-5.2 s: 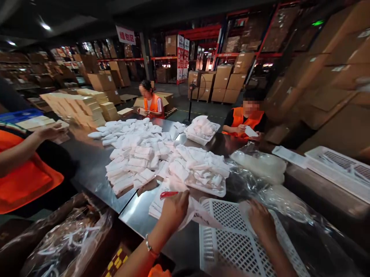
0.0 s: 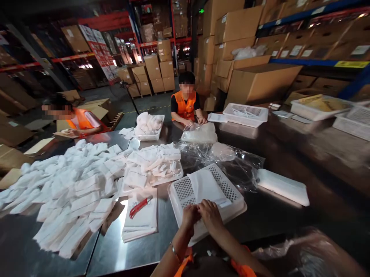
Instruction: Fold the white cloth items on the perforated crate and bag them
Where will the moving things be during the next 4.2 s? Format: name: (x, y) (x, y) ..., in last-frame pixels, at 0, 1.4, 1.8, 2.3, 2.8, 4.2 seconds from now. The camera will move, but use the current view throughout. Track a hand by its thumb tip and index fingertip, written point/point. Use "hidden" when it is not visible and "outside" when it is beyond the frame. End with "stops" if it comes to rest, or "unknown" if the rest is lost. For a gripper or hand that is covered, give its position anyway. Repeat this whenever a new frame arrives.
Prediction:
white printed fabric pouch: (207, 190) (204, 202) (210, 201) (207, 202) (207, 198) (205, 191)
left hand: (200, 204)/(198, 210) (189, 216)/(190, 215) (199, 187)/(203, 187) (196, 203)/(202, 202) (197, 214)/(202, 207) (198, 203)/(202, 198)

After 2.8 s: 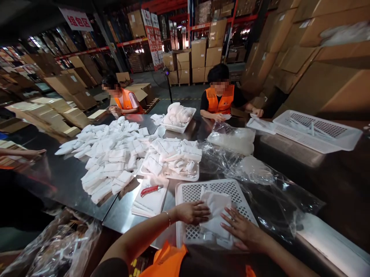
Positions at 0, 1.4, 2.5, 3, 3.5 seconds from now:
white printed fabric pouch: (217, 215) (217, 207) (215, 203) stops
left hand: (201, 226)/(209, 221) (205, 216)/(211, 213) (197, 197)/(200, 206) (196, 194)/(198, 202) (198, 193)/(201, 188)
right hand: (238, 245)/(219, 226) (234, 230)/(223, 213) (232, 209)/(230, 210) (229, 204)/(229, 205) (228, 200)/(229, 194)

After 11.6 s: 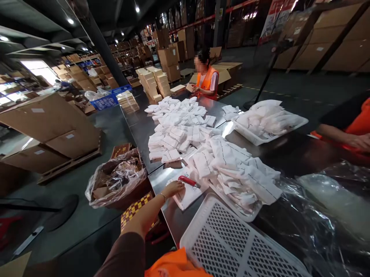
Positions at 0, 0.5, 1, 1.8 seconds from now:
white printed fabric pouch: (187, 193) (188, 193) (214, 228) (216, 242)

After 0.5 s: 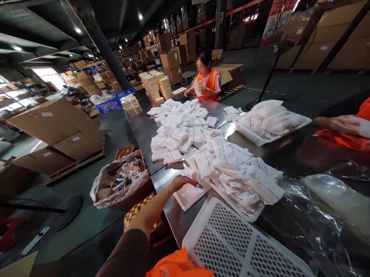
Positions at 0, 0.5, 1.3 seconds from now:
white printed fabric pouch: (190, 193) (216, 227) (218, 242)
left hand: (187, 180)/(187, 184) (224, 238)/(233, 235) (205, 238)/(201, 235)

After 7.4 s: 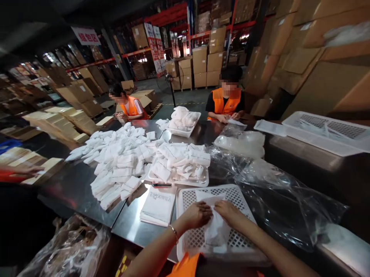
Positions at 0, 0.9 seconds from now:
white printed fabric pouch: (216, 223) (214, 214)
left hand: (210, 219)/(214, 219) (209, 240)/(214, 229)

